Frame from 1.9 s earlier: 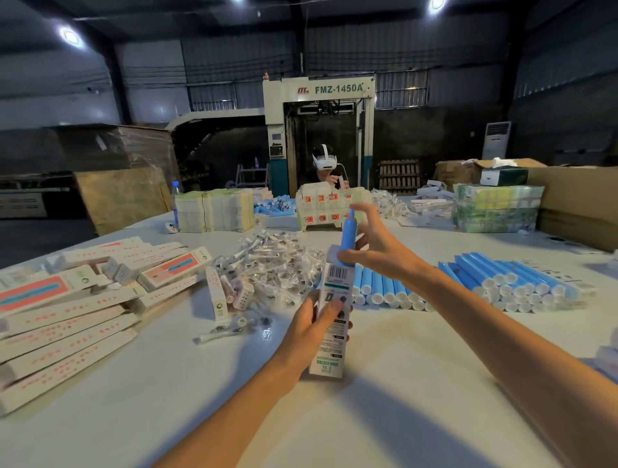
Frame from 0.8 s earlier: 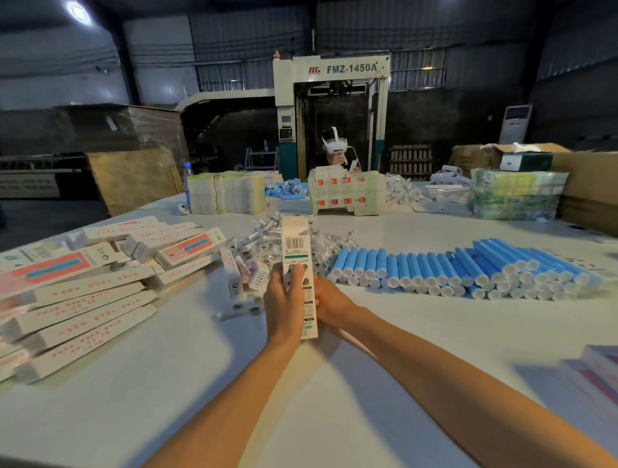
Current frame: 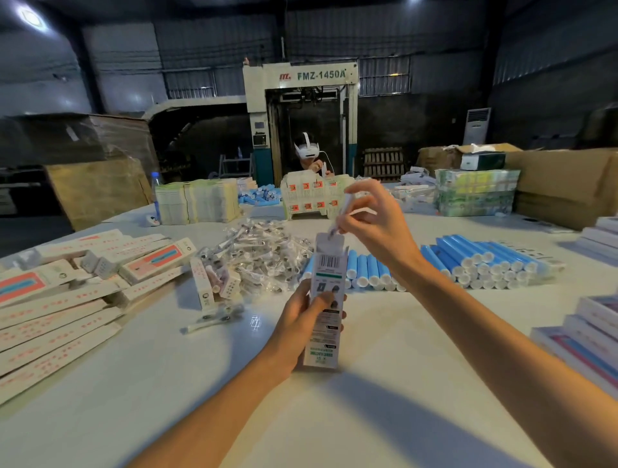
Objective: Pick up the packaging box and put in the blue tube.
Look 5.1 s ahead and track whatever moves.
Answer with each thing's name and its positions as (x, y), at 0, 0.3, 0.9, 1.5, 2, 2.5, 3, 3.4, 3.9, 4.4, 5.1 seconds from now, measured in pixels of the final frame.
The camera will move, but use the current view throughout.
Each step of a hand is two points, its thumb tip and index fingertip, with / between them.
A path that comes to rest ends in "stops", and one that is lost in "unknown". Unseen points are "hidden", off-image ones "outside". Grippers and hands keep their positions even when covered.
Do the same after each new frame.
white and pink toothbrush box: (326, 307) (325, 307) (314, 309) (308, 316) (308, 320) (307, 322) (309, 322) (308, 321) (309, 323) (311, 324) (311, 329)
wrapped white brush head: (340, 214) (324, 239) hidden hidden hidden hidden hidden hidden hidden hidden hidden
left hand: (331, 294)/(333, 283) (326, 292)/(331, 278) (344, 305)/(305, 248) (331, 302)/(299, 255) (331, 308)/(305, 258) (333, 309)/(306, 257) (335, 311)/(304, 255) (334, 311)/(310, 253) (335, 313)/(311, 255) (337, 312)/(313, 255) (319, 272)/(313, 260)
right hand: (339, 219)/(346, 196) (322, 244)/(321, 233) (324, 277)/(326, 247) (319, 278)/(316, 258) (330, 253)/(323, 250) (323, 256)/(321, 256) (326, 259)/(327, 260) (322, 258)/(320, 258) (324, 258)/(320, 257) (324, 258)/(323, 261) (330, 271)/(324, 261)

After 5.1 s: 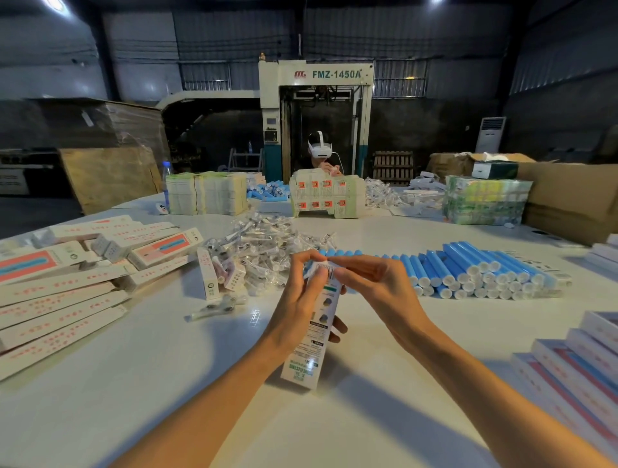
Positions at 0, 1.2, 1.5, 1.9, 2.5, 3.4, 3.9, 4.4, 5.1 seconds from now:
white and pink toothbrush box: (314, 325) (323, 322) (397, 309) outside outside hidden hidden hidden hidden
white and pink toothbrush box: (208, 274) (208, 274) (208, 274) (208, 274) (208, 274) (208, 274) (198, 271) (203, 263) (338, 288)
left hand: (325, 269)/(320, 257) (306, 269)/(309, 266) (345, 295)/(344, 276) (383, 368)/(396, 368) (382, 374)/(396, 388) (335, 316)/(331, 325) (225, 249)/(195, 250) (206, 258)/(168, 247) (349, 278)/(337, 273)
right hand: (336, 268)/(330, 259) (331, 291)/(309, 300) (383, 290)/(381, 276) outside outside (332, 281)/(334, 298) (329, 289)/(323, 305) (327, 288)/(320, 303) (385, 257)/(383, 260)

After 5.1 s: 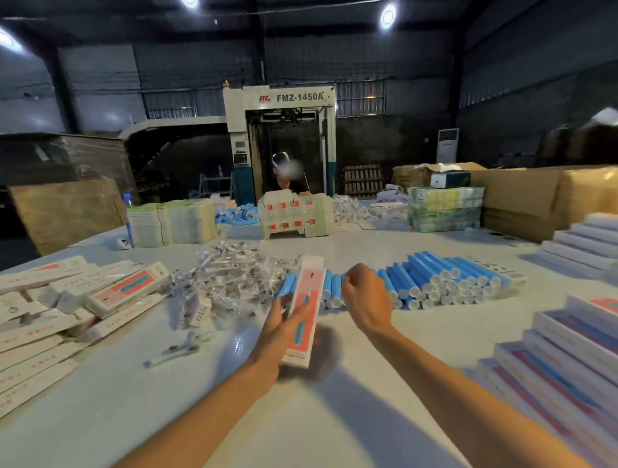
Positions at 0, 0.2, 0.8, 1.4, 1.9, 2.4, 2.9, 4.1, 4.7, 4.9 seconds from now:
white and pink toothbrush box: (303, 315) (301, 322) (299, 315) (301, 316) (305, 322) (264, 317) (214, 307) (312, 326) (307, 321) (306, 322)
blue tube: hidden hidden (427, 266) (353, 231) (330, 246) hidden hidden hidden hidden hidden
wrapped white brush head: hidden hidden hidden hidden hidden hidden hidden (339, 230) (323, 249) hidden
left hand: (315, 302)/(303, 297) (309, 309)/(308, 311) (303, 300)/(300, 298) (310, 307)/(305, 300) (318, 307)/(312, 300) (273, 296)/(269, 304) (213, 294)/(214, 293) (317, 315)/(314, 307) (313, 310)/(307, 303) (312, 310)/(306, 303)
right hand: (351, 276)/(348, 279) (395, 263)/(398, 256) (423, 274)/(425, 264) (352, 226)/(372, 213) (322, 254)/(331, 208) (301, 261)/(293, 259) (225, 305)/(226, 297) (338, 221)/(354, 207) (318, 246)/(322, 237) (304, 259)/(303, 254)

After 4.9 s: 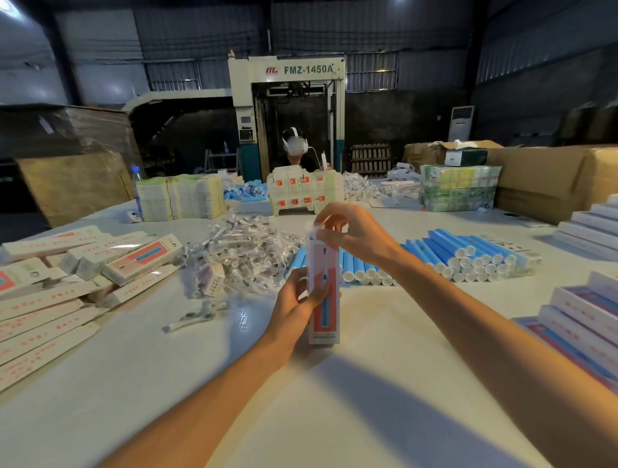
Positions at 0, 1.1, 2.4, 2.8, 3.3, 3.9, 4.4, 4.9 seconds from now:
white and pink toothbrush box: (324, 290) (359, 282) (336, 291) (338, 288) (332, 289) (337, 289) (341, 291) (329, 287)
left hand: (327, 281)/(320, 274) (362, 286)/(338, 233) (366, 295)/(337, 238) (363, 293)/(334, 239) (361, 291)/(325, 241) (359, 291)/(336, 239) (364, 288)/(332, 238) (322, 272)/(318, 256)
right hand: (320, 230)/(319, 225) (347, 267)/(352, 232) (349, 233)/(345, 234) (349, 237)/(345, 234) (348, 240)/(346, 238) (349, 248)/(344, 238) (349, 253)/(344, 240) (314, 300)/(327, 273)

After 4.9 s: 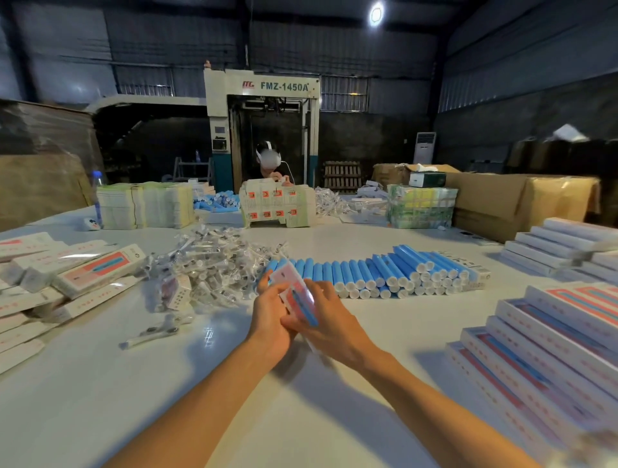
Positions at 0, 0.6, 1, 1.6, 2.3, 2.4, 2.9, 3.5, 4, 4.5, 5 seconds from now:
white and pink toothbrush box: (297, 299) (390, 322) (450, 384) (442, 380) (432, 375) stops
white and pink toothbrush box: (177, 292) (177, 292) (177, 292) (177, 292) (163, 300) (166, 297) (163, 294) (214, 274) (259, 292) (253, 294) (254, 299)
blue tube: hidden hidden hidden hidden hidden hidden hidden hidden hidden (395, 266) (349, 232)
left hand: (292, 285)/(288, 269) (322, 307)/(329, 298) (311, 315)/(322, 312) (311, 320)/(325, 319) (195, 277)/(159, 277) (197, 279)/(175, 289) (164, 292)/(153, 274) (202, 287)/(205, 280) (266, 286)/(271, 288) (265, 295)/(264, 287) (266, 300)/(262, 285)
right hand: (283, 313)/(297, 286) (374, 306)/(385, 290) (430, 359)/(428, 338) (384, 323)/(396, 310) (299, 311)/(300, 319) (298, 310)/(300, 318) (304, 315)/(299, 317) (354, 263)/(353, 265) (381, 272)/(383, 263) (383, 272)/(392, 262) (347, 237)/(359, 201)

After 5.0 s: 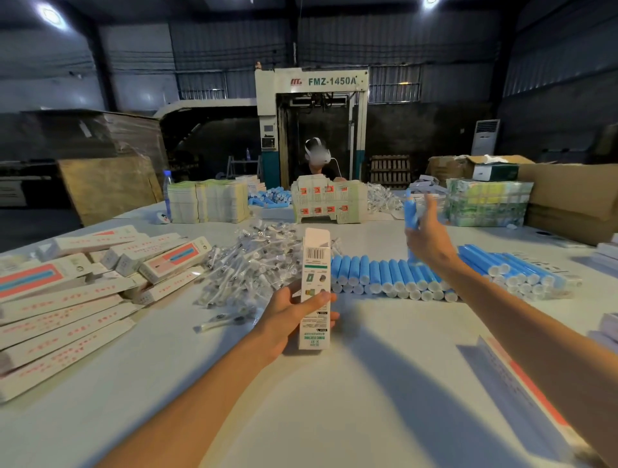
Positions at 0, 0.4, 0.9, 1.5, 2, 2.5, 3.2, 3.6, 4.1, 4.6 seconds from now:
white and pink toothbrush box: (316, 294) (318, 297) (295, 288) (254, 280) (312, 291) (332, 300) (329, 301) (331, 304) (326, 308) (324, 309)
blue tube: (411, 230) (344, 213) hidden hidden hidden hidden hidden hidden hidden hidden
wrapped white brush head: hidden hidden hidden (302, 287) (352, 206) (337, 229) hidden hidden hidden hidden
left hand: (329, 296)/(322, 281) (335, 301)/(324, 286) (308, 281)/(302, 277) (252, 266)/(260, 265) (317, 285)/(316, 278) (339, 299)/(334, 286) (332, 298)/(309, 252) (356, 312)/(321, 247) (345, 319)/(322, 253) (346, 319)/(319, 251)
right hand: (410, 234)/(424, 197) (337, 211)/(366, 170) (312, 240)/(310, 221) (310, 300)/(306, 295) (362, 205)/(357, 195) (334, 228)/(340, 219) (333, 277)/(339, 247) (333, 281)/(338, 252) (346, 242)/(347, 236) (339, 248)/(337, 246)

